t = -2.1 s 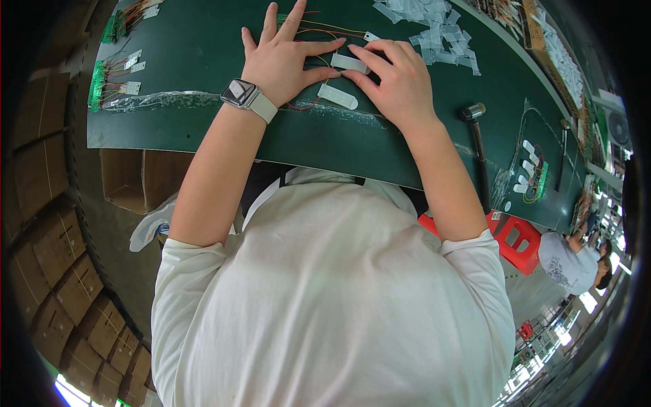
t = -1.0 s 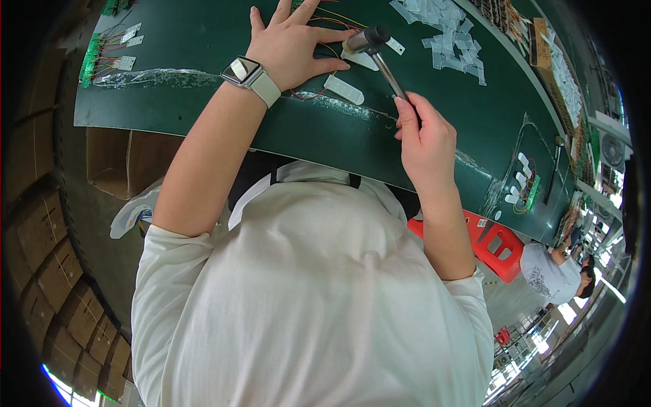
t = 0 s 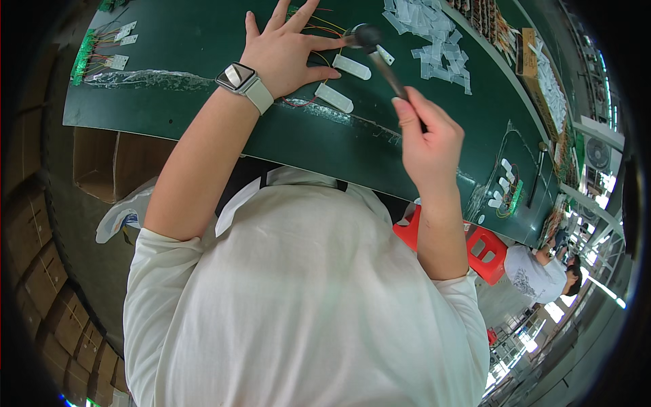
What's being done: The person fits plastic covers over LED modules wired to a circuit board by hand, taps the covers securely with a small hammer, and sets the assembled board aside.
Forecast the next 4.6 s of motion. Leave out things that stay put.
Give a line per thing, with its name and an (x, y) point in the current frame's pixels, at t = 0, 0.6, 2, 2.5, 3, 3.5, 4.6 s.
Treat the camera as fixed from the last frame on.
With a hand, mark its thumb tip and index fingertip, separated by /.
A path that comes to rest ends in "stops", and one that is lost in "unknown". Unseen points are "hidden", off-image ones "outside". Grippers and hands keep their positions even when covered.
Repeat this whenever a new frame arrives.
small hammer with black handle: (395, 83) (410, 96) (475, 159) (473, 160) stops
green circuit board with wired LED modules: (315, 22) (315, 22) (301, 23) (250, 57) (242, 57) (292, 53) (243, 70)
white plastic LED housing: hidden hidden hidden hidden hidden (353, 12) (343, 46)
right hand: (391, 101)/(398, 90) (407, 114)/(411, 103) (471, 164)/(481, 158) (445, 135)/(458, 114) outside (358, 30)/(360, 28) (358, 62)/(359, 56)

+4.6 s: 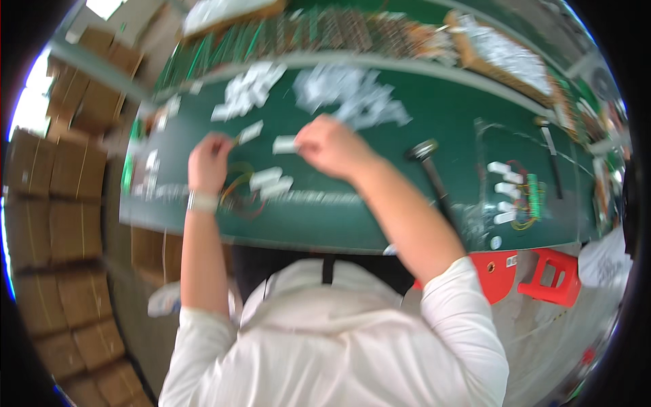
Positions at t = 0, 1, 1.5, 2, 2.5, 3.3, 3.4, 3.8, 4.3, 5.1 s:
green circuit board with wired LED modules: (234, 183) (263, 189) (262, 193) (255, 184) (256, 177) (257, 179) (256, 180) (257, 185) (256, 184) (258, 180)
left hand: (229, 146)/(229, 144) (273, 153)/(270, 152) (278, 153)/(274, 152) (271, 147)/(273, 143) (274, 138)/(269, 133) (277, 155)/(283, 137) (279, 156)/(286, 137) (281, 155)/(290, 139) (288, 158)/(292, 139) (287, 158)/(288, 133)
right hand: (303, 151)/(302, 146) (303, 155)/(286, 138) (303, 154)/(294, 146) stops

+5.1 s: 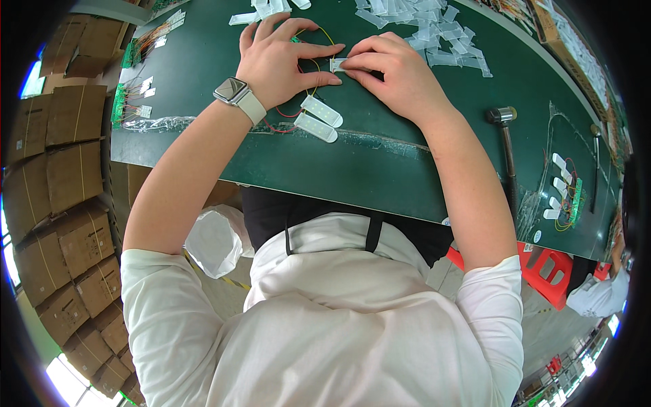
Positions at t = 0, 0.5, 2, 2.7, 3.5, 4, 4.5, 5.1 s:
translucent plastic cover: hidden hidden (418, 42) (377, 39) (384, 51) (388, 58) (376, 60) (353, 66)
left hand: (329, 79)/(334, 48) (327, 82)/(340, 44) (328, 87)/(339, 45) (302, 80)/(319, 41) (313, 85)/(322, 45) (334, 88)/(340, 48) (338, 88)/(343, 46) unknown
right hand: (352, 74)/(348, 66) (367, 66)/(368, 55) (416, 47)/(430, 43) (365, 48)/(373, 40) (335, 92)/(330, 81) (378, 62)/(381, 49) (362, 66)/(367, 44) (347, 76)/(345, 55)

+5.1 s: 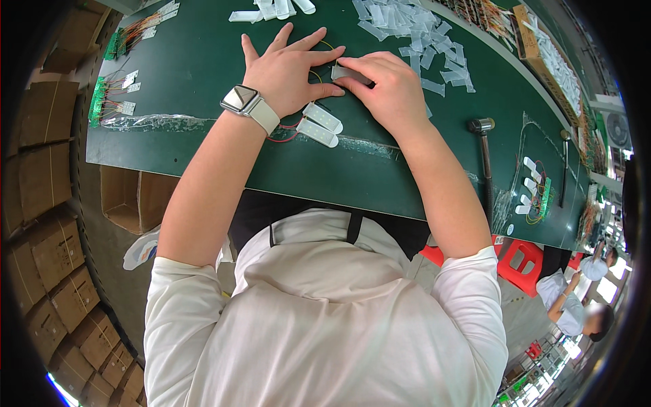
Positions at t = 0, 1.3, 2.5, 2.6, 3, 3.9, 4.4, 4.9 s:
small hammer with black handle: (486, 168) (486, 168) (412, 91) (411, 95) (406, 109) (473, 141) (478, 141) (482, 156)
green circuit board with wired LED modules: (300, 114) (300, 114) (300, 114) (300, 114) (300, 114) (300, 114) (300, 114) (300, 63)
right hand: (342, 82)/(342, 62) (482, 167)/(502, 164) (418, 120)/(419, 114) (416, 124)/(416, 116) (420, 133)/(423, 129) (474, 169)/(487, 162) (471, 171)/(480, 161) (453, 170)/(461, 157)

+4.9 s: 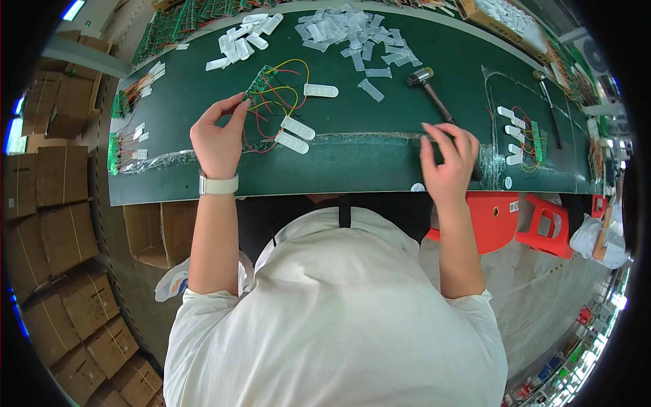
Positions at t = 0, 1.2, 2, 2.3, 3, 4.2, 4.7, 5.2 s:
green circuit board with wired LED modules: (267, 90) (548, 128) (529, 139) (532, 140) (525, 147) stops
white plastic LED housing: (321, 91) (508, 117) hidden hidden hidden hidden hidden hidden
green circuit board with wired LED modules: (119, 152) (119, 152) (121, 155) (126, 145) (134, 165) (216, 132) stops
left hand: (247, 103)/(243, 96) (245, 153)/(244, 129) (119, 176)/(110, 173) (125, 159)/(118, 162) (123, 177)/(125, 179) (195, 247)/(170, 205) (187, 388)/outside outside
right hand: (426, 141)/(427, 125) (555, 140)/(557, 140) (527, 148)/(529, 145) (540, 155)/(543, 151) (497, 134)/(499, 122) (401, 135)/(392, 119) (375, 131)/(366, 107) unknown

